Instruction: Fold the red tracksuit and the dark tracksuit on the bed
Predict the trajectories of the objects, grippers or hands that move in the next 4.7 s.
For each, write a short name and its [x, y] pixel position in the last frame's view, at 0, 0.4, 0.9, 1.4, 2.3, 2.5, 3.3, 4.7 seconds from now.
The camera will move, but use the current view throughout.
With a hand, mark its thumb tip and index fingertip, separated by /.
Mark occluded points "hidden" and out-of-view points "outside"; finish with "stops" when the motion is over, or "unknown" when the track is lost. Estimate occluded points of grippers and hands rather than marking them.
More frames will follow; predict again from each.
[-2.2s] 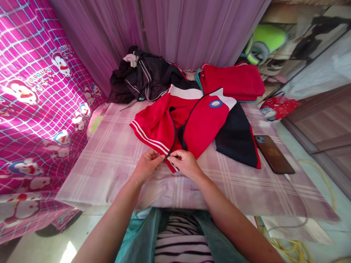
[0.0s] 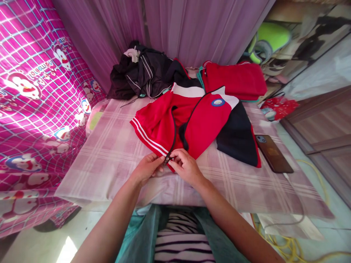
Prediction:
left hand: [168, 156]/[166, 161] [168, 156]/[165, 159] [168, 154]/[165, 159] [167, 154]/[162, 160] [164, 156]/[161, 162] [163, 157]/[160, 162] [164, 157]/[160, 164] [154, 152]/[156, 155]
right hand: [170, 161]/[169, 158] [169, 161]/[166, 156] [171, 162]/[165, 156] [169, 160]/[166, 156] [167, 159]/[164, 154] [166, 158]/[162, 155] [166, 159]/[163, 156] [161, 152]/[160, 155]

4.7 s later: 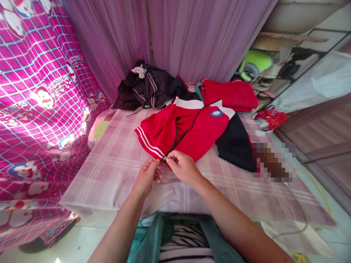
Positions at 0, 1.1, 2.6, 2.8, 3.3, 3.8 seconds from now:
red, white and navy tracksuit jacket: [189, 129] [189, 128] [176, 134] [172, 136] [176, 131] [180, 120]
left hand: [162, 158]/[162, 161] [162, 159]/[160, 163] [125, 125]/[121, 125] [136, 123]/[134, 125] [139, 127]/[138, 123] [122, 85]/[124, 93]
right hand: [168, 159]/[167, 162] [172, 150]/[172, 153] [218, 97]/[216, 96] [188, 95]/[190, 94] [232, 52]/[235, 53] outside

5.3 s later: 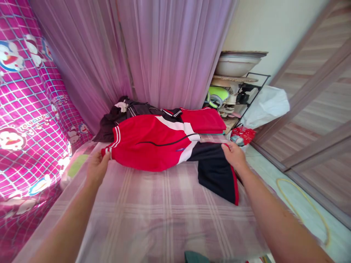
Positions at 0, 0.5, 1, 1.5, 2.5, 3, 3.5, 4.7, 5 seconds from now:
red, white and navy tracksuit jacket: [165, 145] [159, 160] [159, 162] [165, 158] [165, 155] stops
left hand: [110, 152]/[109, 151] [107, 180]/[101, 181] unknown
right hand: [223, 145]/[223, 146] [224, 168]/[226, 169] [197, 145]/[200, 147] [205, 146]/[206, 146] [197, 120]/[201, 120] [222, 155]/[227, 161] [234, 168]/[228, 170] [209, 147]/[207, 149] [206, 147]/[205, 142]

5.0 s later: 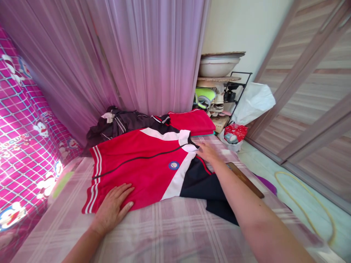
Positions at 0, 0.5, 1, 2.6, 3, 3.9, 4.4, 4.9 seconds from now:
red, white and navy tracksuit jacket: [154, 162] [155, 163] [154, 164] [157, 158] [157, 159] [154, 161] [154, 171] hidden
left hand: [131, 203]/[134, 189] [131, 203]/[134, 189] [131, 205]/[135, 190] [100, 173]/[102, 171] [97, 187]/[90, 188] [94, 190]/[94, 189] [82, 205]/[81, 198] [86, 176]/[87, 176]
right hand: [197, 150]/[196, 145] [198, 148]/[199, 147] [189, 136]/[189, 137] unknown

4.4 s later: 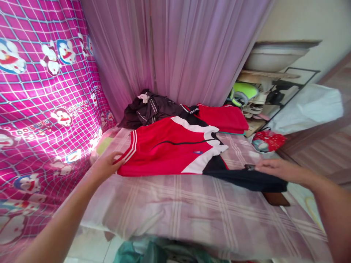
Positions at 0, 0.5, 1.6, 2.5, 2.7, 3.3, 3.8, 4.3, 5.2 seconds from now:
red, white and navy tracksuit jacket: [181, 150] hidden [178, 151] [176, 146] [177, 147] [177, 146] [179, 145] [178, 141] [183, 155]
left hand: [124, 159]/[122, 154] [125, 141]/[125, 141] [138, 118]/[135, 120] [155, 150]/[155, 143] [150, 157]/[150, 152] [129, 172]/[130, 166] [126, 166]/[131, 164] [127, 146]/[128, 146] [130, 159]/[134, 157]

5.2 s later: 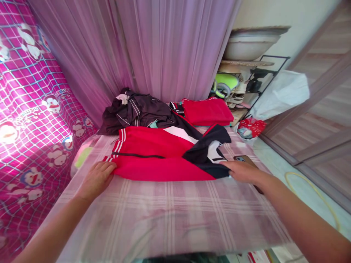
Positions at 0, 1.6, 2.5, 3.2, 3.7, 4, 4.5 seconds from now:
red, white and navy tracksuit jacket: [173, 156] [169, 164] [169, 165] [172, 164] [167, 161] stops
left hand: [113, 172]/[118, 168] [104, 169]/[105, 172] [120, 137]/[120, 136] [122, 139]/[119, 139] [111, 167]/[112, 168] [103, 178]/[108, 173] [94, 178]/[100, 171]

